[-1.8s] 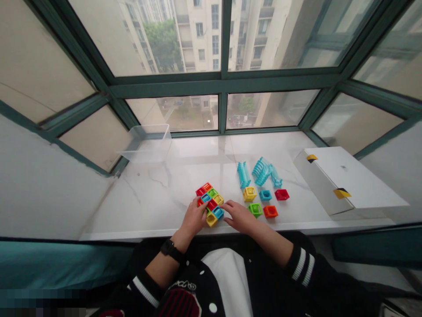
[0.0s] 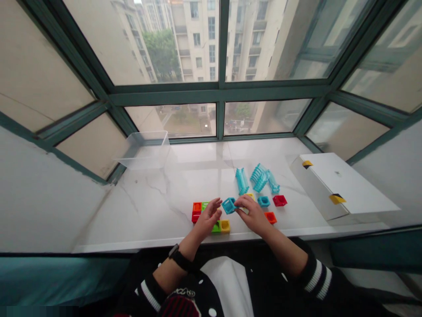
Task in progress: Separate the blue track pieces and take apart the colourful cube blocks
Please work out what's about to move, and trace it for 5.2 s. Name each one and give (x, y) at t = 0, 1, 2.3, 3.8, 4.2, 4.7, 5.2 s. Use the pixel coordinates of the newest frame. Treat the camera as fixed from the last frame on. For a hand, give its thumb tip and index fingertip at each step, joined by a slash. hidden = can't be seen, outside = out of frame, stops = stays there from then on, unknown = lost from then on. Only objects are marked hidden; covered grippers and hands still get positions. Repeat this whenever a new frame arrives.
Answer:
blue cube block: (229, 206) (230, 209) (275, 200) (265, 198) stops
left hand: (222, 211)/(221, 199) (228, 219)/(228, 207) (224, 215)/(222, 205) stops
right hand: (236, 208)/(234, 208) (233, 215)/(228, 198) (275, 205)/(274, 193) (262, 204)/(266, 190) (262, 204)/(265, 190) (262, 204)/(266, 189) (272, 198)/(276, 184)

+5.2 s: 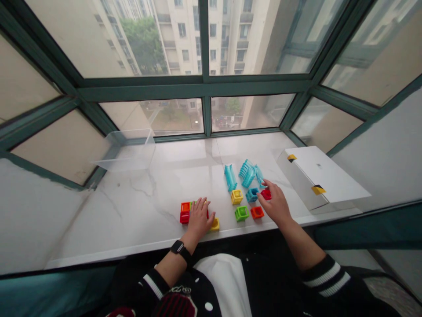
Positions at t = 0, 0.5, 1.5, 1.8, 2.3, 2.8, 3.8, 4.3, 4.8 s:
yellow cube block: (215, 225) (215, 225) (222, 206) (228, 202) (217, 212) (218, 208) (226, 205) (253, 192) (245, 189)
left hand: (213, 212)/(211, 202) (196, 218)/(197, 207) (204, 232)/(207, 221) (209, 226)/(210, 216) (217, 220)/(214, 203) (212, 211)/(219, 210) (229, 214)/(225, 203) (234, 203)/(230, 191) (235, 203)/(235, 194)
right hand: (259, 193)/(262, 180) (219, 219)/(214, 208) (225, 212)/(224, 201) (232, 210)/(232, 198) (222, 217)/(219, 205) (225, 208)/(222, 201) (231, 213)/(228, 196) (256, 200)/(255, 188) (248, 196)/(247, 185)

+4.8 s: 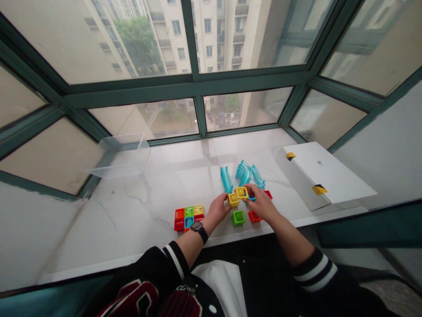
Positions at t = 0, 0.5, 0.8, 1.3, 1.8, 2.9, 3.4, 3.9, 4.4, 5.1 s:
yellow cube block: (241, 193) (234, 195) stops
left hand: (232, 207)/(232, 198) (232, 206)/(233, 197) (232, 206)/(233, 196) (231, 206)/(233, 196) (231, 206)/(232, 197) (174, 222)/(174, 218) (175, 225)/(176, 221) (182, 230)/(184, 224) (176, 225)/(177, 218) (179, 217)/(179, 206)
right hand: (245, 200)/(243, 188) (240, 200)/(235, 190) (240, 201)/(235, 190) (240, 202)/(235, 191) (240, 202)/(236, 192) (256, 201)/(249, 188) (250, 199)/(245, 188) (237, 198)/(231, 190) (236, 199)/(231, 190) (249, 201)/(241, 195)

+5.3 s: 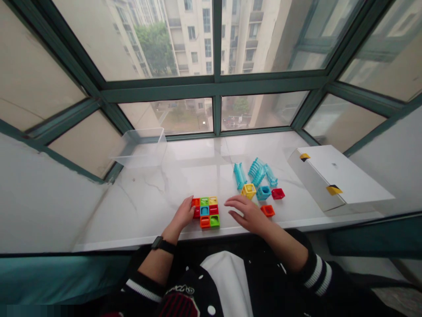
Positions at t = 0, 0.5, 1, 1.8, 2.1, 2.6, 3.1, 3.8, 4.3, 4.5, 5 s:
orange cube block: (196, 202) (195, 203) (196, 201) (184, 201) (176, 200) (203, 198) (234, 196) (258, 206) (283, 208) (281, 207) (273, 207)
left hand: (195, 206)/(195, 197) (196, 208)/(196, 200) (196, 206)/(193, 204) (182, 201)/(181, 198) (173, 200)/(172, 197) (197, 199)/(194, 191) (225, 205)/(223, 195) (253, 215)/(249, 200) (262, 218)/(262, 203) (255, 219)/(257, 203) (247, 216)/(253, 203)
right hand: (231, 212)/(224, 206) (212, 228)/(205, 212) (210, 228)/(204, 213) (210, 228)/(204, 213) (211, 229)/(204, 213) (214, 203)/(210, 195) (233, 201)/(234, 184) (257, 212)/(255, 192) (280, 217)/(279, 202) (281, 214)/(280, 201) (274, 213)/(271, 200)

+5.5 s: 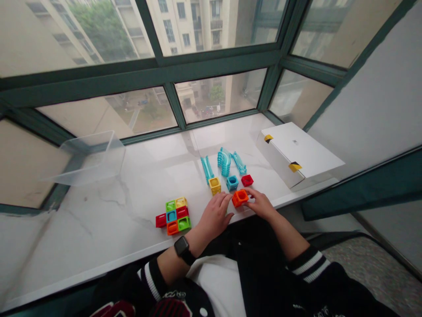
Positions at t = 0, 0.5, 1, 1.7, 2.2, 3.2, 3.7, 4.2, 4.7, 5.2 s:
multicoloured cube block assembly: (173, 217) (173, 217) (173, 217) (173, 217) (173, 217) (173, 217) (173, 217) (177, 218) (183, 216) (185, 217)
red cube block: (161, 221) (161, 221) (161, 221) (161, 221) (161, 221) (161, 221) (162, 221) (166, 221) (171, 222) (145, 217)
left hand: (231, 214)/(234, 196) (234, 205)/(236, 190) (236, 203)/(235, 197) (236, 203)/(236, 193) (190, 203)/(189, 189) (156, 223)/(155, 213) (163, 226)/(164, 212) (164, 227)/(172, 213) (171, 228)/(175, 215) (149, 221)/(142, 212)
right hand: (243, 203)/(240, 190) (242, 204)/(237, 192) (243, 205)/(236, 194) (243, 205)/(236, 194) (243, 204)/(237, 191) (259, 202)/(251, 186) (243, 189)/(238, 181) (182, 229)/(173, 216) (189, 229)/(181, 218) (189, 227)/(181, 217)

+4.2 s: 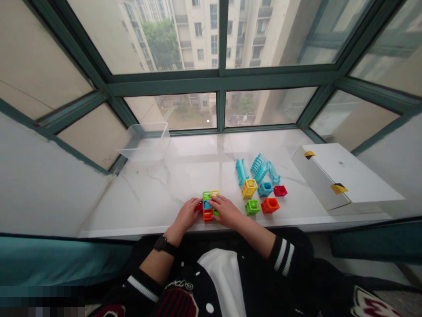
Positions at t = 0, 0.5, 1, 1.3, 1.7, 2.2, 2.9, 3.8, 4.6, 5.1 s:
multicoloured cube block assembly: (209, 206) (213, 207) (215, 207) (218, 205) stops
red cube block: (199, 206) (203, 207) (189, 196) (207, 194) (223, 196) (230, 196) (242, 194) (301, 188) (289, 185) (285, 185)
left hand: (197, 211)/(205, 201) (202, 213)/(208, 203) (192, 200)/(186, 191) (208, 202)/(202, 190) (221, 202)/(218, 187) (231, 207)/(225, 186) (239, 204)/(239, 189) (290, 203)/(286, 180) (280, 176)/(285, 180) (280, 175)/(288, 182)
right hand: (213, 217)/(206, 203) (217, 219)/(212, 207) (218, 217)/(212, 206) (218, 205)/(216, 189) (226, 201)/(225, 186) (233, 202)/(232, 185) (242, 203)/(243, 182) (294, 192)/(303, 179) (283, 190)/(288, 178) (280, 192)/(283, 179)

